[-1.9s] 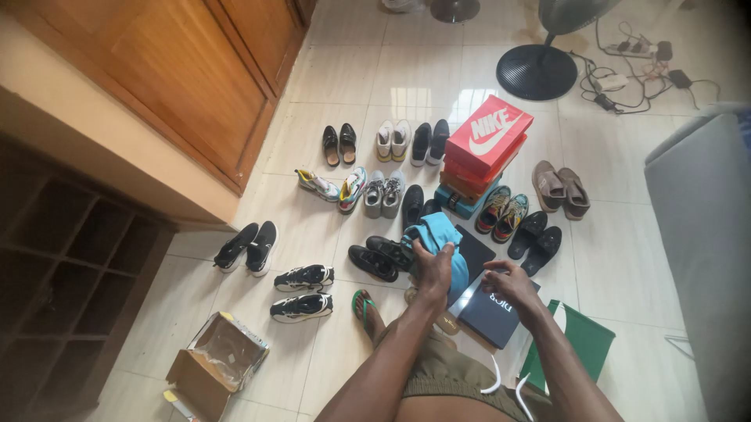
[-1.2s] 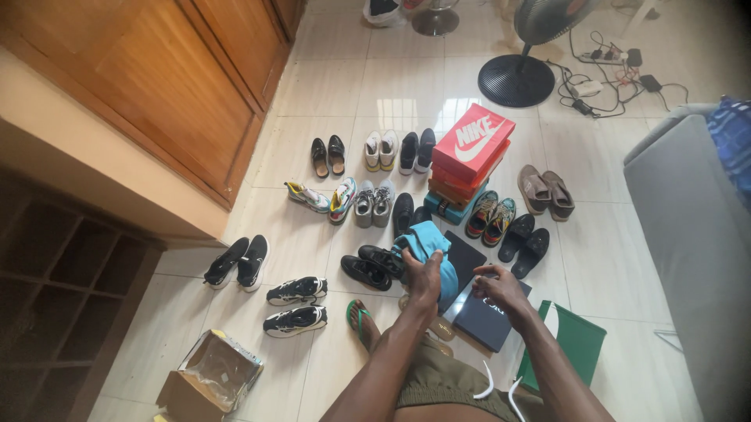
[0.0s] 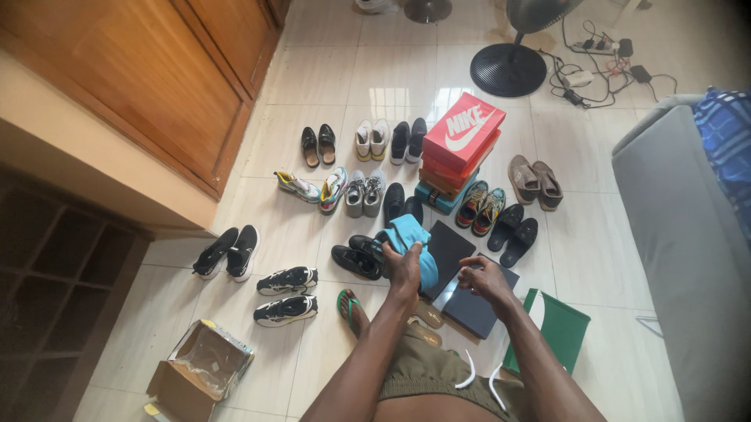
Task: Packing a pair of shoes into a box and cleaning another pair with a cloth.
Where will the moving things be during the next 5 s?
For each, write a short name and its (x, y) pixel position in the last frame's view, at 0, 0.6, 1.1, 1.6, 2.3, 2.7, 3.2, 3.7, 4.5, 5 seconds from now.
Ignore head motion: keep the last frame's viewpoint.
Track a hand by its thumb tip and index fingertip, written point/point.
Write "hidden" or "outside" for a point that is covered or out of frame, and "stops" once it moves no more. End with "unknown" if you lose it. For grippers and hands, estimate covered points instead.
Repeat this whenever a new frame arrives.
blue cloth: (411, 243) (406, 249) (378, 261) (333, 291) (252, 372) (248, 375) (247, 382) (259, 367) (264, 350) (241, 335)
left hand: (419, 244)/(392, 239) (412, 251)/(391, 245) (387, 265)/(356, 259) (339, 296)/(314, 290) (258, 369)/(244, 364) (252, 377)/(237, 373) (249, 386)/(235, 378) (252, 370)/(238, 366) (245, 353)/(248, 347) (226, 331)/(220, 329)
right hand: (463, 269)/(462, 265) (460, 277)/(459, 271) (439, 284)/(437, 276) (409, 291)/(407, 283) (326, 351)/(325, 341) (316, 357)/(316, 345) (311, 368)/(312, 354) (317, 352)/(318, 340) (307, 313)/(304, 307) (277, 299)/(281, 287)

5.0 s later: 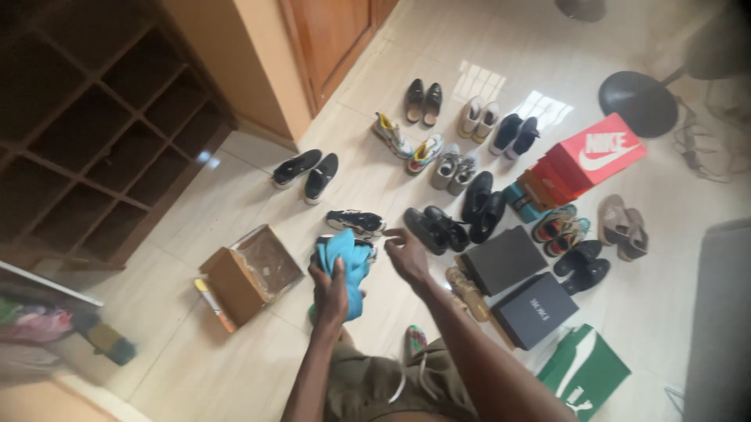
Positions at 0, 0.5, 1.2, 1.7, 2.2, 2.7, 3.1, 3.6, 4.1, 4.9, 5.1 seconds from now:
blue cloth: (345, 266) (276, 249) (284, 250) (314, 204) (333, 161) (278, 178) (174, 210) (237, 222) (270, 216) (261, 211) (261, 211)
clear plastic bag: (268, 261) (268, 261) (268, 261) (268, 261) (268, 261) (268, 261) (268, 261) (268, 261) (288, 255) (282, 266) (280, 267)
left hand: (337, 257)/(319, 251) (332, 248)/(302, 221) (274, 239)/(272, 217) (316, 227)/(305, 206) (326, 222)/(317, 208) (309, 241)/(303, 239) (262, 264)/(266, 266) (271, 285)/(264, 280) (291, 263)/(286, 264) (279, 284)/(280, 292) (280, 286)/(284, 290)
right hand: (388, 244)/(388, 233) (302, 217)/(318, 188) (283, 238)/(296, 228) (316, 230)/(315, 219) (355, 201)/(357, 207) (317, 217)/(337, 208) (265, 245)/(288, 239) (301, 231)/(320, 217) (312, 220)/(330, 213) (320, 229)/(329, 216) (328, 235)/(328, 231)

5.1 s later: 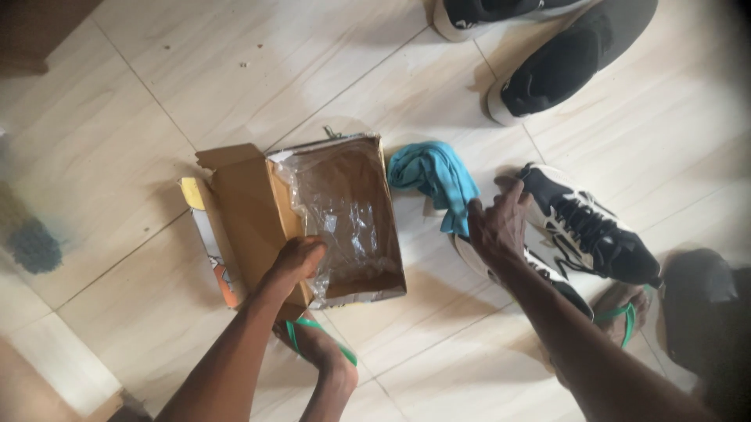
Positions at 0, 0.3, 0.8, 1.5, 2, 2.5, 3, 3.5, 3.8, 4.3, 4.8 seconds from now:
clear plastic bag: (338, 225) (342, 231) (314, 223) (321, 304) (369, 258) (365, 242) (340, 220) (311, 322) hidden hidden hidden
black Nike Air sneaker: (569, 61) (569, 61) (569, 61) (569, 61) (569, 61) (569, 61) (523, 27) (599, 58) hidden hidden hidden
left hand: (321, 250)/(324, 257) (329, 249)/(327, 259) (307, 280)/(301, 257) (296, 241)/(271, 249) (330, 325)/(327, 313) (347, 334)/(332, 294) (295, 259)/(269, 219) (262, 328)/(236, 319) unknown
right hand: (473, 214)/(477, 204) (475, 217)/(496, 193) (482, 234)/(504, 207) (515, 210)/(535, 185) (508, 139)/(526, 94) (471, 93)/(492, 55) (481, 114)/(484, 106) (582, 79)/(580, 65) outside unknown

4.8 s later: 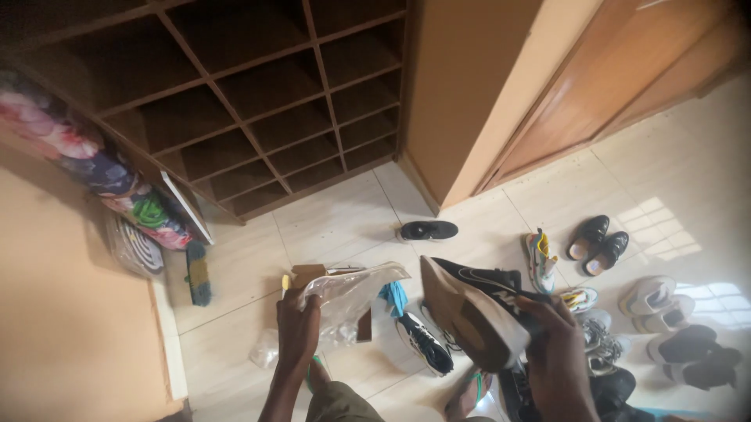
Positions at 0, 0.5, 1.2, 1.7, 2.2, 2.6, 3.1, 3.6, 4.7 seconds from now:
clear plastic bag: (340, 302) (340, 319) (401, 221) (370, 268) (406, 242) (450, 207) (461, 199) (355, 204) (391, 211)
black Nike Air sneaker: (475, 307) (415, 338) (457, 328) (472, 298) (482, 314) (504, 297) (555, 327) (506, 319) (474, 294)
left hand: (316, 294)/(319, 283) (314, 278)/(318, 279) (355, 251)/(370, 237) (366, 229)/(360, 224) (407, 243)/(407, 238) (423, 241)/(424, 236) (464, 219)/(466, 216) (511, 298)/(526, 300) (521, 280)/(505, 267)
right hand: (525, 310)/(530, 298) (504, 318)/(471, 308) (536, 325)/(500, 318) (512, 325)/(492, 312) (496, 337)/(495, 331) (507, 337)/(499, 320) (545, 329)/(507, 311) (542, 325)/(511, 306) (515, 322)/(495, 290)

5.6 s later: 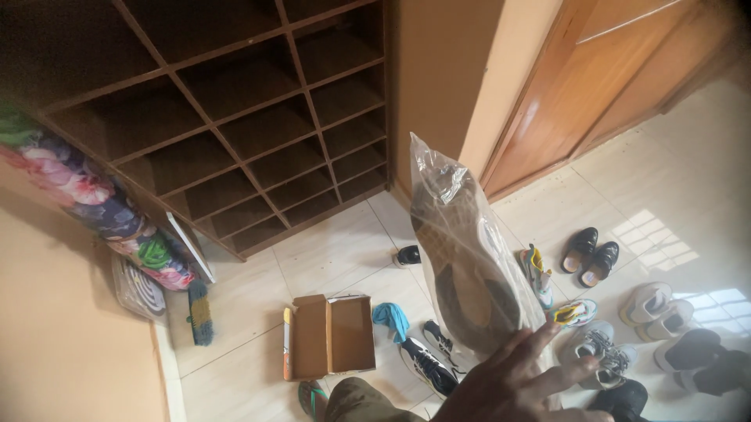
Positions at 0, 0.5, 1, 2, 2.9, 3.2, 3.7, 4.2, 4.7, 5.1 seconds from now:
clear plastic bag: (464, 246) (435, 280) (385, 305) (387, 290) (320, 283) (328, 255) (332, 286) (336, 304) (333, 305) (332, 300)
black Nike Air sneaker: hidden hidden hidden (356, 305) (302, 299) (316, 263) (322, 291) (325, 314) (323, 313) (320, 305)
black Nike Air sneaker: (410, 256) (410, 256) (410, 256) (410, 256) (410, 256) (410, 256) (410, 256) (432, 230) (414, 247) (420, 259)
left hand: outside/(582, 419) (308, 168)/(351, 178) (354, 225)/(358, 205) (331, 291)/(354, 288) (285, 234)/(302, 233) (307, 255)/(321, 257) (316, 284)/(324, 286) (320, 304)/(325, 310) (313, 305)/(319, 310) (312, 296)/(320, 304)

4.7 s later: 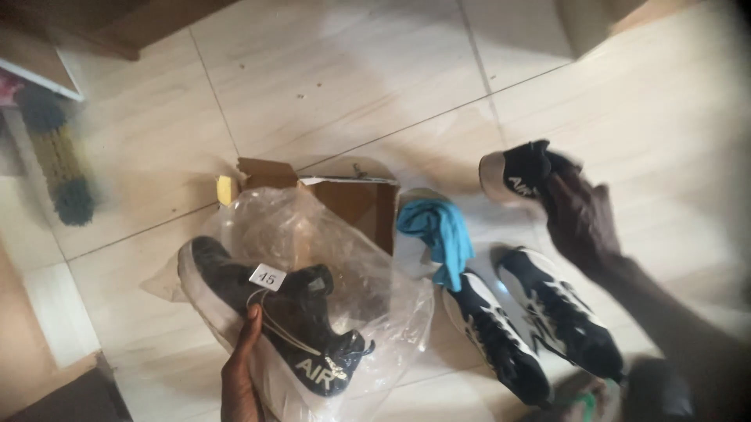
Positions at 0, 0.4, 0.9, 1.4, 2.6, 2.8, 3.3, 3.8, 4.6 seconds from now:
clear plastic bag: (305, 299) (286, 399) hidden hidden hidden hidden hidden hidden hidden
black Nike Air sneaker: (276, 322) (243, 420) hidden hidden hidden hidden hidden hidden hidden
left hand: (249, 313)/(272, 297) outside/(251, 377) unknown
right hand: (541, 191)/(540, 179) (636, 370)/(643, 338) unknown

